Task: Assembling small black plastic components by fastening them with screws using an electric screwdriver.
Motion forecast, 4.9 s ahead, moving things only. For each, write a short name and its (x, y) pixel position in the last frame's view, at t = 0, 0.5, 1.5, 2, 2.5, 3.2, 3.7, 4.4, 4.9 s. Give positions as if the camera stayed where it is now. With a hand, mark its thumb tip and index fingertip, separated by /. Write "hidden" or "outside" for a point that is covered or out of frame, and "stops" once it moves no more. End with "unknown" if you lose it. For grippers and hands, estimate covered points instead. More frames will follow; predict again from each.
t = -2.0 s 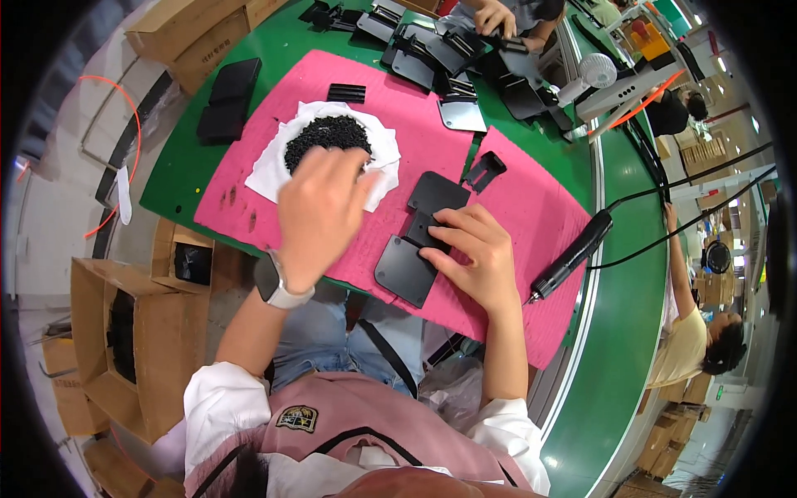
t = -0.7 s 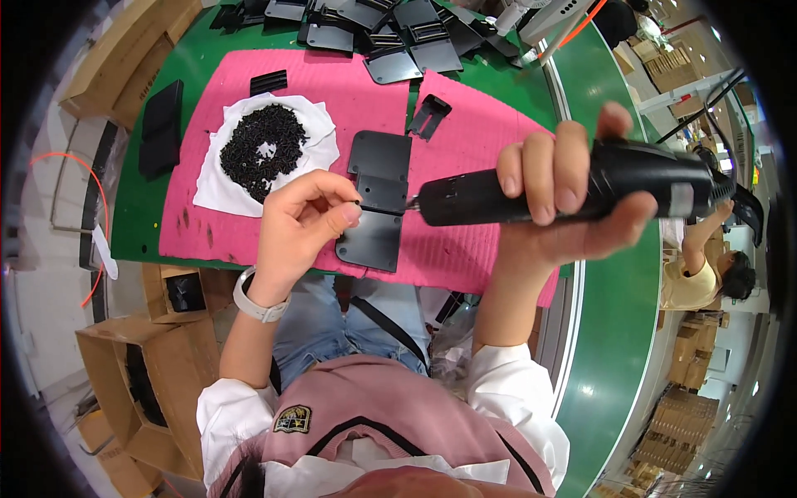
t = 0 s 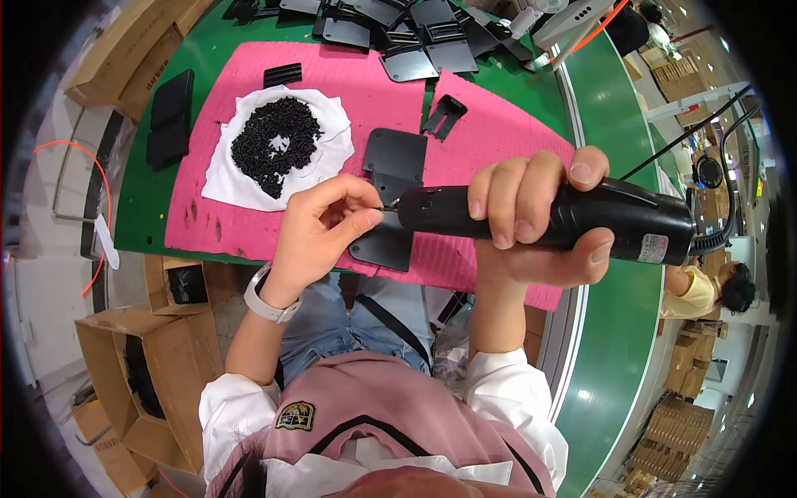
black electric screwdriver: (548, 217) (564, 169) (529, 130) (571, 193) (528, 182) (506, 122) (482, 96) (478, 105) (536, 160)
small black screw: (380, 209) (430, 195) hidden hidden hidden hidden hidden hidden hidden
left hand: (377, 216)/(374, 207) (367, 195)/(364, 167) (374, 195)/(371, 185) (360, 191)/(357, 180) (358, 214)/(359, 202) (376, 186)/(364, 174) (374, 187)/(365, 177) (372, 186)/(364, 172) (376, 219)/(359, 170)
right hand: (612, 255)/(588, 168) (583, 178)/(545, 117) (458, 148)/(465, 125) (641, 221)/(596, 137) (599, 197)/(547, 125) (463, 130)/(455, 90) (391, 126)/(404, 99) (370, 150)/(390, 114) (529, 159)/(543, 136)

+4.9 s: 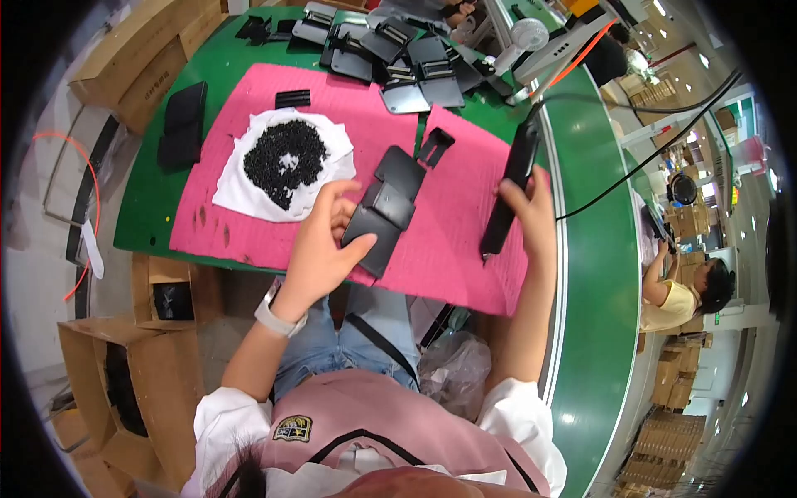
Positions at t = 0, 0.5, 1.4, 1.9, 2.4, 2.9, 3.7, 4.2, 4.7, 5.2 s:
black electric screwdriver: (512, 184) (522, 204) stops
black hinged plastic stand: (385, 209) (354, 244) (99, 372) hidden hidden hidden hidden hidden hidden hidden
black hinged plastic stand: hidden hidden hidden (353, 48) (240, 140) (230, 239) (305, 244) (332, 242) (385, 231) (390, 224)
small ribbed black plastic cover: (293, 98) (293, 98) (293, 98) (293, 98) (293, 98) (286, 102) (317, 240) (341, 240) (390, 224) (393, 221)
left hand: (373, 235)/(359, 191) (332, 234)/(300, 193) (87, 407)/(96, 398) (92, 353)/(100, 339) (177, 208)/(197, 182) (218, 238)/(221, 201) (291, 222)/(306, 204) (323, 222)/(330, 204) (297, 164)/(287, 151) (275, 139)/(269, 139)
right hand: (506, 183)/(518, 163) (365, 277)/(371, 238) (341, 248)/(339, 248) (354, 71)/(359, 40) (298, 186)/(272, 151) (298, 97)/(276, 78) (357, 258)/(334, 244) (362, 261)/(359, 238) (400, 243)/(403, 222) (529, 195)/(556, 191)

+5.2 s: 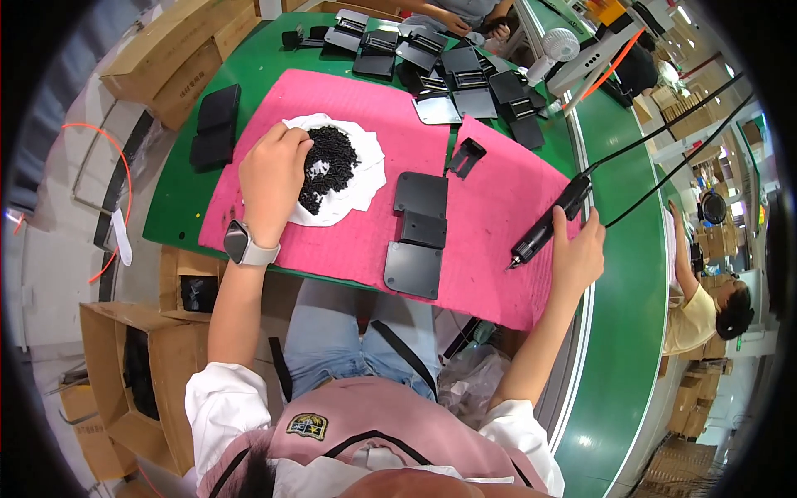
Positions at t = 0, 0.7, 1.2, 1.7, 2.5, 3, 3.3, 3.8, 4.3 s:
black electric screwdriver: (552, 219) (567, 182) (549, 249) (541, 274) (559, 208) (560, 238) (559, 250) (551, 241) (558, 211)
left hand: (310, 142)/(304, 141) (340, 159)/(341, 155) (388, 221)/(398, 223) (389, 225)/(398, 237) (403, 217)/(397, 196) (418, 246)/(424, 215) (419, 252)/(425, 241) (413, 260)/(419, 231) (408, 227)/(398, 193)
right hand: (561, 211)/(588, 208) (568, 192)/(561, 141) (621, 287)/(594, 209) (580, 326)/(567, 239) (563, 208)/(541, 167) (619, 260)/(594, 196) (614, 285)/(597, 214) (611, 258)/(578, 198) (569, 220)/(542, 171)

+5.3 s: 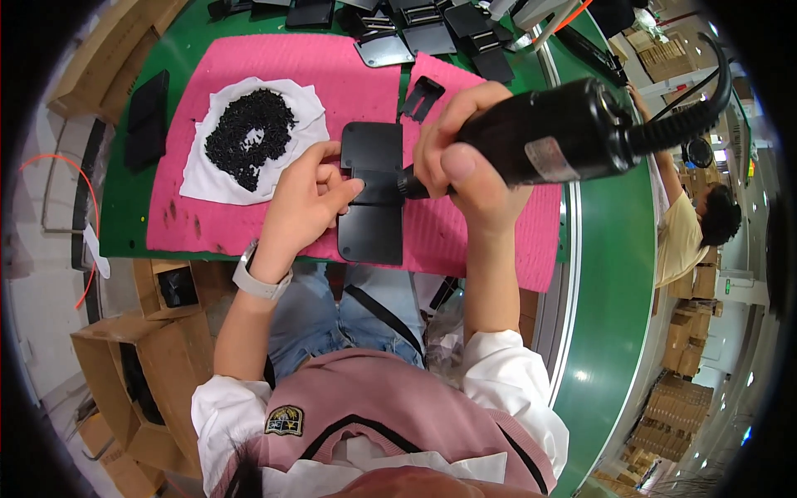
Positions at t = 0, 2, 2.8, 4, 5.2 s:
black electric screwdriver: (517, 141) (481, 143) (450, 89) (457, 91) (547, 162)
left hand: (358, 187)/(347, 158) (348, 193)/(333, 152) (356, 175)/(345, 171) (355, 172)/(343, 167) (360, 221)/(333, 175)
right hand: (448, 148)/(453, 115) (551, 103)/(499, 71) (352, 122)/(371, 90) (351, 143)/(361, 101) (536, 153)/(559, 128)

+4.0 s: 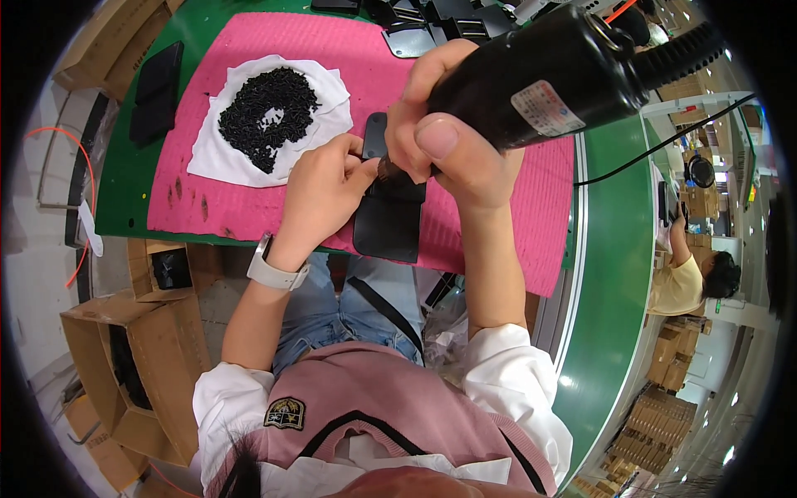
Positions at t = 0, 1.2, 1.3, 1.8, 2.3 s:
black electric screwdriver: (517, 93) (564, 170) (558, 168) (561, 182) (561, 182)
black hinged plastic stand: (387, 193) (400, 190) (408, 189) (312, 193) (126, 305)
small ribbed black plastic cover: (398, 188) (406, 182) (415, 184) hidden hidden
left hand: (377, 162)/(364, 156) (380, 212)/(357, 162) (375, 207)/(354, 163) (299, 214)/(250, 145) (108, 308)/(114, 295)
right hand: (410, 129)/(414, 87) (555, 161)/(579, 139) (547, 166)/(586, 138) (322, 246)/(335, 187) (279, 263)/(276, 244)

